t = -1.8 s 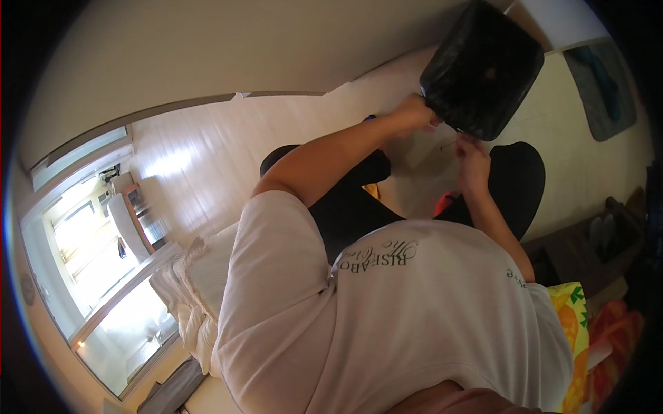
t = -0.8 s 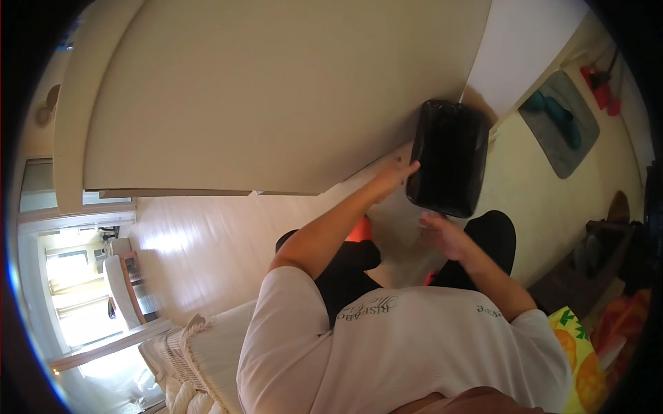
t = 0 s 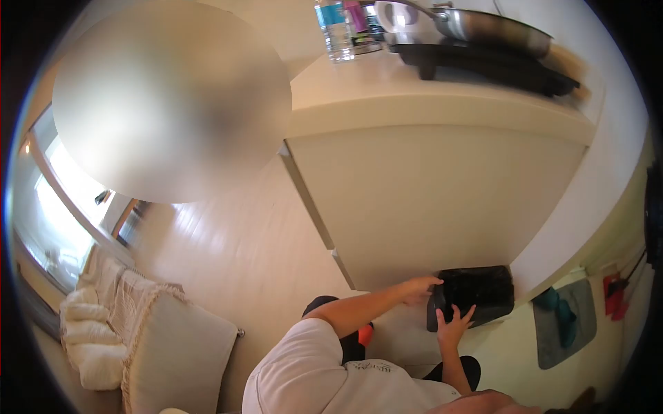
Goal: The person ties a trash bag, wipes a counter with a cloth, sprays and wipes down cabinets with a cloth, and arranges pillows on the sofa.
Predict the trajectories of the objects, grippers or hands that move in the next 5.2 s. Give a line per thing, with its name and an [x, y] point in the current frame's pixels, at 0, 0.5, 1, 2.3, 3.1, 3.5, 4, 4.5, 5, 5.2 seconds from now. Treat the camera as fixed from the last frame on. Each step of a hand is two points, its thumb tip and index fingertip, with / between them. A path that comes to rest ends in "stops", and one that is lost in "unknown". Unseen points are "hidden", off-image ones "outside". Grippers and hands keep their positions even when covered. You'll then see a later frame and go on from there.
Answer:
yellow cloth: [328, 371] [328, 371] [319, 364] [457, 248] [393, 237] [417, 230] [430, 251] [408, 236] [285, 127] [383, 126]
left hand: [441, 281]/[437, 282] [303, 334]/[302, 339] [313, 351]/[315, 354] [363, 232]/[328, 219] [364, 231]/[327, 217] [358, 231]/[329, 215] [356, 232]/[327, 216] [351, 235]/[328, 217] [353, 240]/[328, 223] [358, 238]/[328, 225]
right hand: [439, 313]/[455, 306] [451, 310]/[468, 301] [426, 306]/[427, 295] [457, 240]/[480, 238] [400, 247]/[412, 227] [405, 240]/[419, 217] [425, 255]/[433, 237] [403, 247]/[396, 226] [299, 157]/[268, 137] [392, 148]/[373, 113]

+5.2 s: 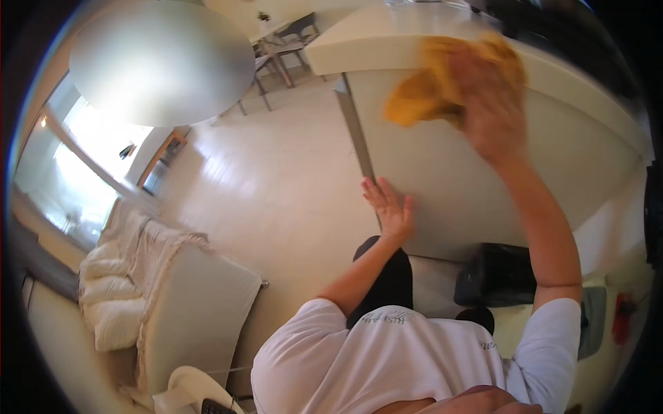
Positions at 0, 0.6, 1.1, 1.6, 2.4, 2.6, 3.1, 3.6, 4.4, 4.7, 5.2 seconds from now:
yellow cloth: [451, 79] [552, 114] [488, 93] [622, 181] [556, 241] [457, 255] [443, 261] [424, 295] [563, 318] [540, 319] [476, 382]
right hand: [468, 102]/[456, 59] [525, 113]/[537, 90] [506, 108]/[493, 68] [631, 187]/[636, 168] [572, 242]/[570, 228] [472, 257]/[467, 253] [452, 257]/[452, 258] [425, 297]/[425, 292] [560, 327]/[564, 321] [542, 328]/[544, 326] [501, 386]/[482, 378]

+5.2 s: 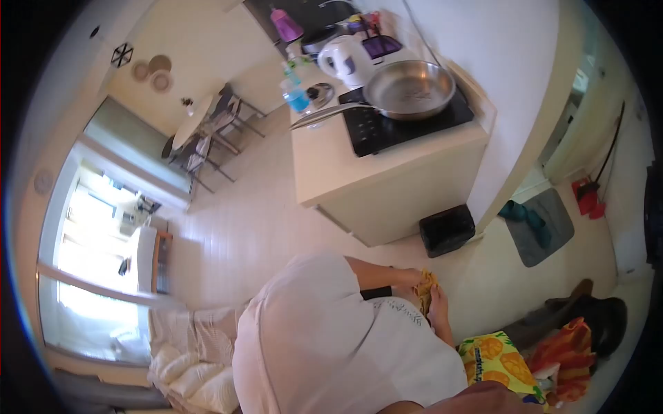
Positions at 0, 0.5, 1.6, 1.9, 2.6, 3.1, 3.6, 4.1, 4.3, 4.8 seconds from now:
yellow cloth: [425, 290] [393, 267] [253, 186] [263, 152] [241, 87] [286, 36] [320, 41] [328, 54] stops
red detergent sachet: [374, 21] [374, 21] [374, 21] [374, 21] [374, 21] [374, 21] [374, 21] [376, 18] [378, 25] [321, 30]
left hand: [429, 276]/[420, 288] [355, 269]/[356, 269] [204, 189]/[206, 193] [212, 229]/[214, 232] [224, 86]/[222, 78] [263, 37]/[266, 37] [304, 24]/[309, 24] [315, 38]/[321, 37] [315, 33]/[320, 34] [314, 22]/[319, 24]
right hand: [435, 287]/[429, 288] [387, 287]/[395, 289] [232, 159]/[236, 160] [226, 137]/[229, 140] [220, 71]/[222, 74] [279, 10]/[279, 11] [320, 18]/[322, 21] [368, 20]/[378, 23] [371, 27]/[378, 30] [317, 32]/[320, 33]

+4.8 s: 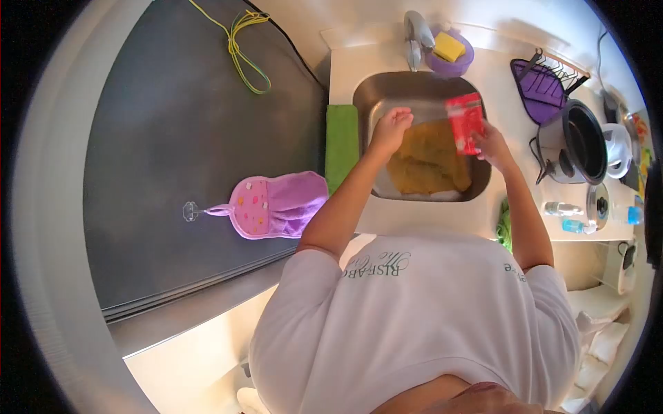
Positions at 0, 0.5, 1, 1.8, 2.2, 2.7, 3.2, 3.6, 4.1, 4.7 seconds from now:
red detergent sachet: [466, 122] [451, 151] [454, 165] [505, 67] [489, 42] stops
left hand: [411, 116]/[410, 111] [380, 138]/[378, 133] [362, 151]/[360, 146] [362, 153]/[357, 148] [362, 165]/[355, 162] [399, 181]/[396, 190] [488, 282]/[476, 288] [509, 365]/[508, 359] [552, 324]/[550, 318] [526, 281]/[513, 273]
right hand: [473, 132]/[470, 128] [461, 154]/[461, 149] [462, 166]/[459, 159] [505, 77]/[506, 70] [488, 50]/[494, 45] [448, 171]/[453, 149] [475, 326]/[483, 317] [482, 388]/[487, 386] outside [530, 388]/[531, 387]

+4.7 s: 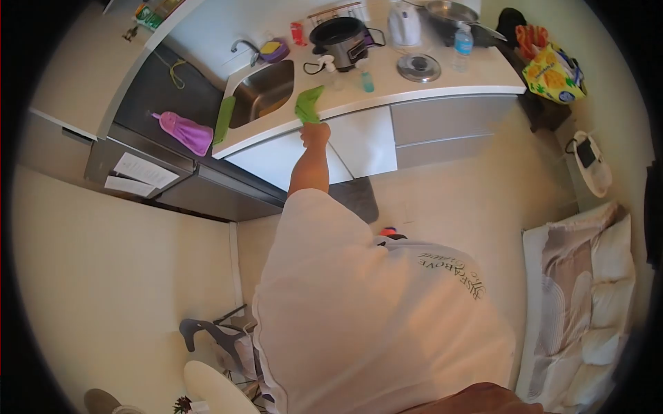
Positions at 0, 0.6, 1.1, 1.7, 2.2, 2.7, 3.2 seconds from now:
light green cloth: [309, 105] [321, 111] [348, 134] [379, 137] [377, 135] [389, 148] [395, 148]
teal spray bottle: [367, 79] [367, 79] [449, 136] [467, 131] [425, 156] [449, 165] [454, 157]
left hand: [322, 125]/[310, 126] [307, 107]/[308, 108] [335, 122]/[340, 123] [369, 125]/[371, 128] [368, 126]/[369, 125] [379, 137]/[379, 137] [395, 142]/[392, 137]
right hand: [502, 325]/[505, 324] [357, 68]/[379, 55] [450, 119]/[453, 122] [466, 118]/[469, 121] [427, 147]/[430, 145] [450, 154]/[454, 157] [456, 145]/[458, 148]

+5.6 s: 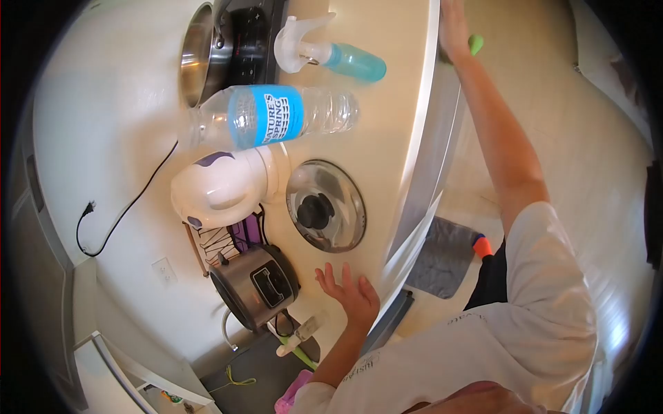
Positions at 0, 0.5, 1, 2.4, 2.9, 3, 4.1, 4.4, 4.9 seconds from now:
light green cloth: [474, 45] [444, 144] [443, 166] [466, 82] [440, 197] [441, 198] outside [432, 138] [452, 25]
left hand: [360, 279]/[344, 264] [360, 278]/[344, 262] [359, 276]/[343, 261] [357, 273]/[330, 263] [358, 255]/[328, 248] [358, 254]/[327, 246] [360, 276]/[329, 265] stops
right hand: [439, 32]/[442, 13] [429, 144]/[426, 135] [432, 171]/[430, 165] [471, 74]/[460, 77] [454, 163]/[446, 163] [457, 154]/[449, 154] [434, 23]/[431, 10] [411, 192]/[408, 171] [426, 34]/[426, 27]

